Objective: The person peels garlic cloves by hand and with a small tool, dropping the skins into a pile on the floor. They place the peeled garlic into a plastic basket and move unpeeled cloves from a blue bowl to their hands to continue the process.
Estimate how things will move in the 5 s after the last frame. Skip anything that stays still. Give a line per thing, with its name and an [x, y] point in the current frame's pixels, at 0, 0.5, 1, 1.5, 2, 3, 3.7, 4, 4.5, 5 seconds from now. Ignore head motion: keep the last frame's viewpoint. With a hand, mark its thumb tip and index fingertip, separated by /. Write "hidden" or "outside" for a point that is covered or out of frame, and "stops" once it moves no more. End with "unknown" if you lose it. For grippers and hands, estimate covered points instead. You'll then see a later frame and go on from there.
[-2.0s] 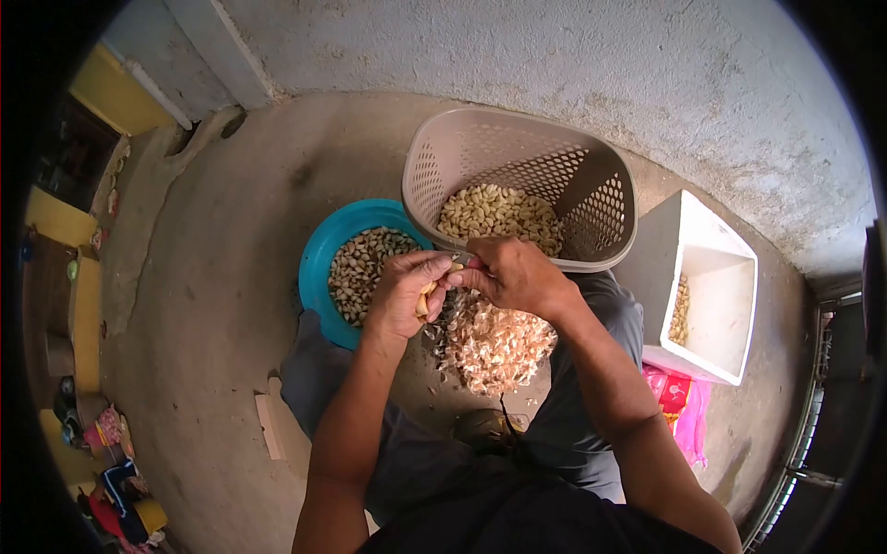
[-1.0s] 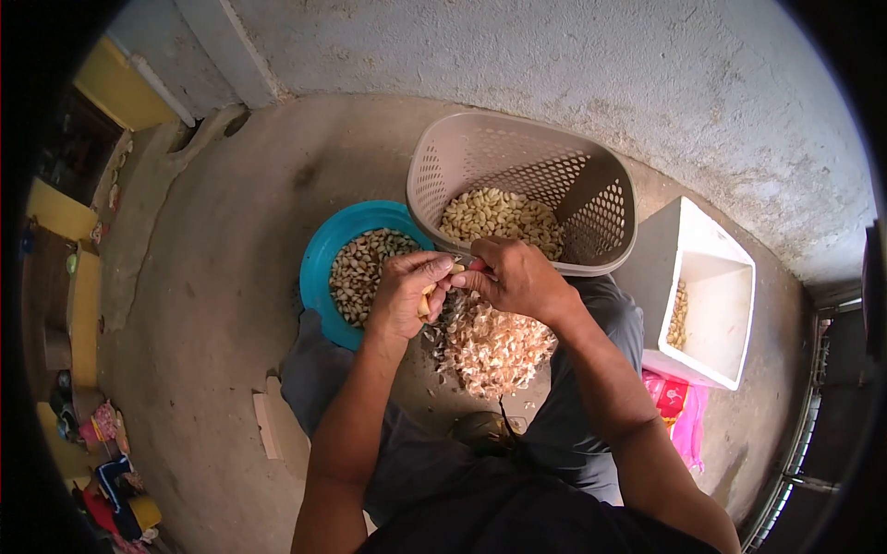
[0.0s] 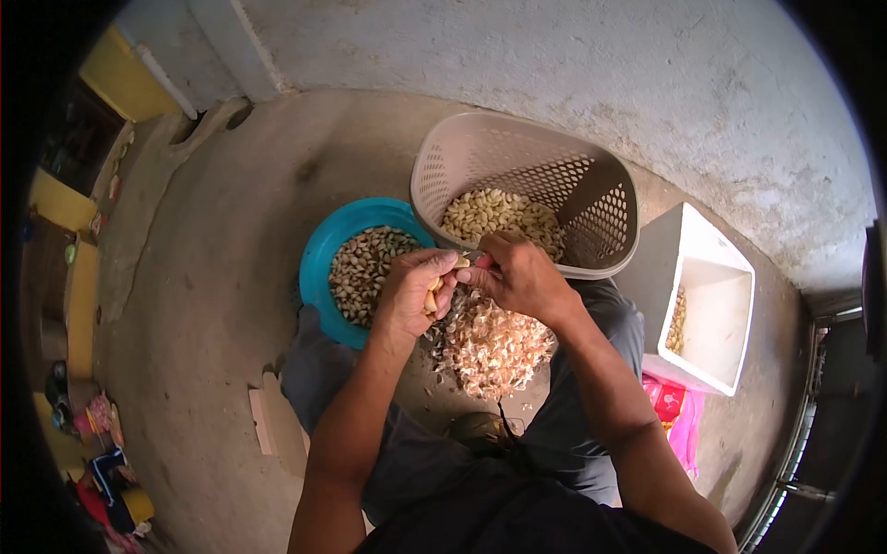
small red-handled knife: [484, 260] [480, 263] [483, 265] [479, 272] [500, 246] [479, 258] [498, 253] [503, 268] [495, 275] [542, 243]
handful of garlic cloves: [431, 296] [433, 299] [434, 300] [439, 296] [449, 305] [439, 305] hidden hidden hidden hidden
garlic clove: [463, 262] [461, 263] [459, 264] [442, 273] [471, 261] [457, 260] [463, 259] [462, 262] [463, 263] [489, 238]
left hand: [448, 252]/[458, 265] [451, 252]/[457, 259] [453, 256]/[459, 265] [434, 236]/[463, 256] [465, 254]/[470, 273] [449, 254]/[460, 258] [456, 266]/[460, 268] [454, 265]/[458, 270] [459, 265]/[462, 266] [475, 277]/[473, 279]
right hand: [465, 277]/[488, 262] [459, 278]/[481, 271] [465, 282]/[471, 254] [469, 282]/[463, 257] [476, 261]/[480, 250] [461, 270]/[474, 264] [473, 265]/[474, 259] [473, 261]/[471, 255] [468, 246]/[468, 259] [512, 219]/[512, 209]

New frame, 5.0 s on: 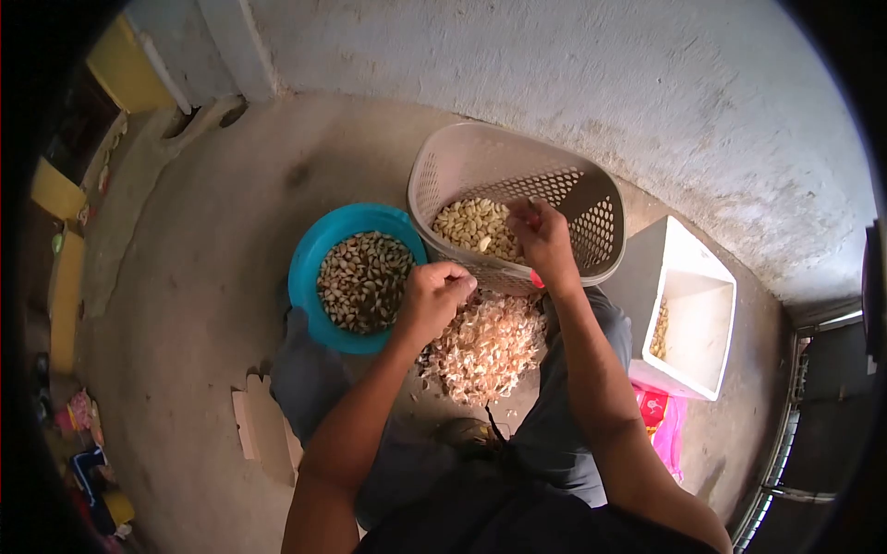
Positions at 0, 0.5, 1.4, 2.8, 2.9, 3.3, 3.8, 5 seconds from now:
small red-handled knife: [535, 249] [452, 296] [483, 257] [463, 271] [466, 266] [469, 266] [473, 267] [494, 266]
left hand: [471, 280]/[469, 282] [415, 236]/[442, 252] [434, 250]/[444, 246] [435, 262]/[445, 259] [440, 261]/[453, 260] [444, 258]/[454, 260] [444, 265]/[453, 264] [449, 255]/[462, 261]
right hand: [507, 226]/[507, 217] [441, 312]/[437, 287] [462, 268]/[477, 256] [448, 274]/[459, 270] [452, 274]/[462, 271] [451, 295]/[462, 282] [457, 271]/[477, 267] [466, 262]/[476, 258]

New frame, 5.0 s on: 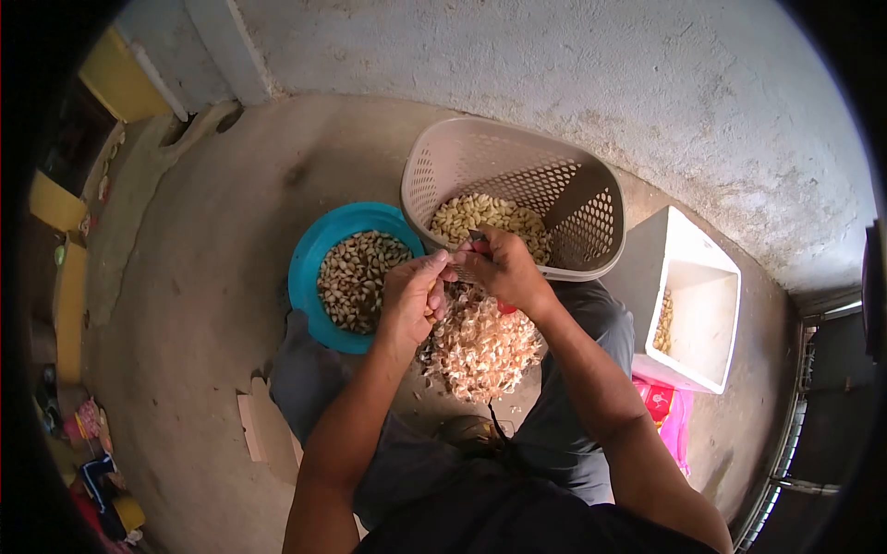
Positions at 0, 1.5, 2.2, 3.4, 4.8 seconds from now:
small red-handled knife: [488, 263] [483, 279] [478, 294] [474, 295] [519, 280]
garlic clove: [452, 258] [448, 259] [445, 264] [439, 264] [496, 230]
left hand: [442, 254]/[455, 259] [438, 256]/[443, 261] [436, 261]/[438, 270] [434, 262]/[437, 270] [480, 294]/[478, 290]
right hand: [459, 260]/[470, 255] [449, 268]/[449, 263] [451, 270]/[449, 264] [441, 259]/[445, 272] [510, 217]/[495, 221]

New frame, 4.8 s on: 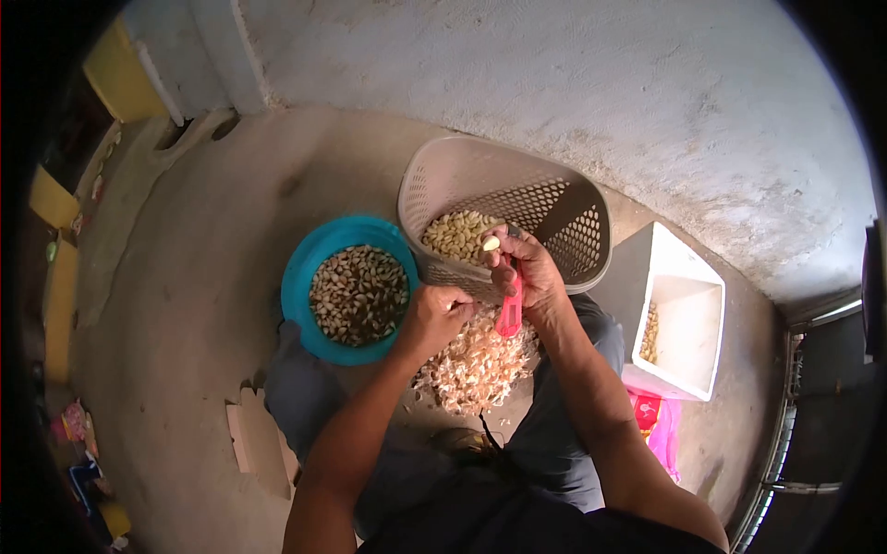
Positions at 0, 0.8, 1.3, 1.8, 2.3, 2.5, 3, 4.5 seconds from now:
small red-handled knife: [511, 291] [458, 288] [465, 286] [474, 306] [486, 294] [469, 267] [464, 276] [458, 285]
handful of garlic cloves: hidden [435, 316] [436, 310] [430, 314] [412, 309] [416, 312] [423, 322] [423, 317]
garlic clove: hidden hidden hidden [445, 260] [427, 258] [440, 265] [442, 274] [443, 278]
left hand: [474, 306]/[471, 301] [435, 254]/[452, 258] [438, 262]/[454, 261] [441, 266]/[447, 260] [420, 260]/[428, 255] [429, 266]/[436, 263] [437, 273]/[442, 272] [435, 272]/[442, 271]
right hand: [504, 231]/[490, 235] [452, 303]/[444, 281] [453, 302]/[451, 286] [454, 258]/[451, 260] [459, 261]/[457, 263] [452, 270]/[458, 267] [442, 281]/[446, 282] [444, 294]/[458, 283]

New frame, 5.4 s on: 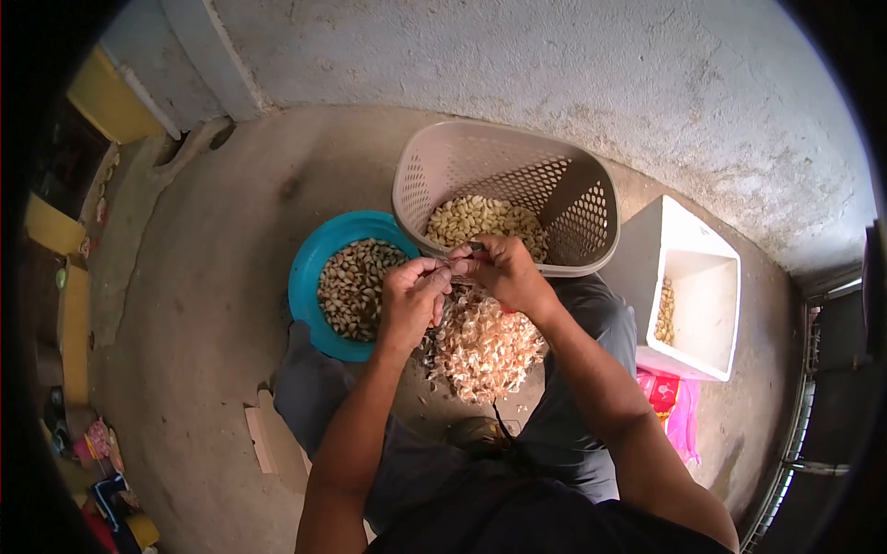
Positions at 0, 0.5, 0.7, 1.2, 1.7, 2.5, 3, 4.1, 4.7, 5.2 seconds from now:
small red-handled knife: [482, 260] [473, 300] [471, 300] [471, 282] [468, 301] [464, 299] [473, 299] [471, 273] [457, 284] [479, 298]
left hand: [447, 271]/[451, 272] [435, 265]/[440, 267] [436, 264]/[438, 261] [428, 265]/[431, 260] [431, 265]/[435, 260] [429, 267]/[429, 265] [427, 266]/[432, 273] [446, 277]/[452, 257] [424, 254]/[446, 257] [441, 259]/[445, 244]
right hand: [455, 266]/[457, 264] [449, 257]/[446, 256] [451, 253]/[448, 254] [441, 270]/[446, 264] [447, 258]/[446, 258] [438, 259]/[437, 260] [447, 256]/[445, 265] [469, 280]/[463, 271] [443, 296]/[436, 287] [451, 246]/[450, 261]

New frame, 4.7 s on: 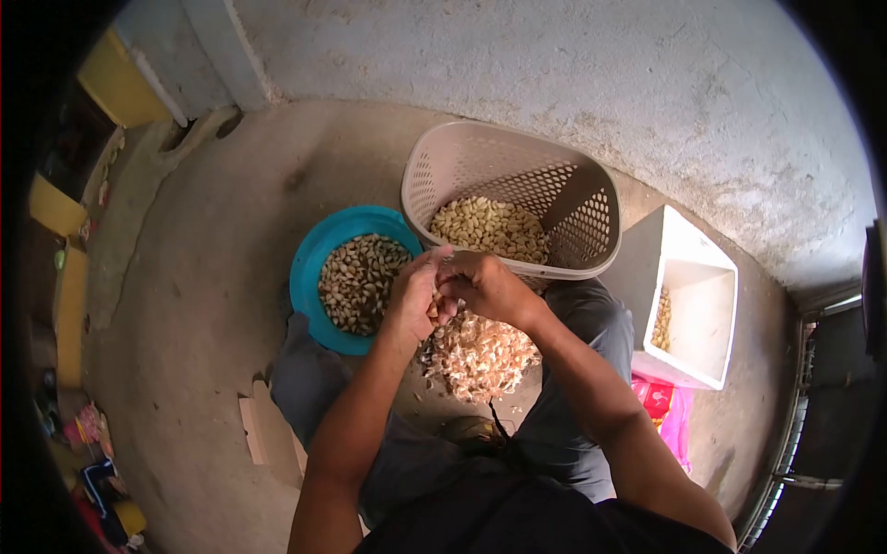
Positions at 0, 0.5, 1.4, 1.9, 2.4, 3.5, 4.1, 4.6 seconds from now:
small red-handled knife: [463, 280] [484, 294] [469, 256] [483, 277] [450, 279] [469, 259] [486, 266] [483, 264]
handful of garlic cloves: [434, 305] [439, 305] [423, 308] [423, 303] [413, 300] hidden hidden hidden
garlic clove: hidden [452, 249] [446, 252] [446, 256] [429, 255] [451, 258] [452, 252] [448, 258]
left hand: [432, 249]/[452, 253] [449, 254]/[454, 240] [443, 257]/[451, 253] [439, 260]/[450, 263] [419, 254]/[431, 254] [449, 263]/[448, 258] [450, 258]/[455, 263] [446, 262]/[452, 265]
right hand: [449, 291]/[442, 281] [460, 242]/[458, 257] [445, 263]/[457, 258] [446, 260]/[458, 265] [441, 289]/[454, 278] [461, 265]/[470, 259] [464, 249]/[465, 245] [459, 253]/[457, 250]

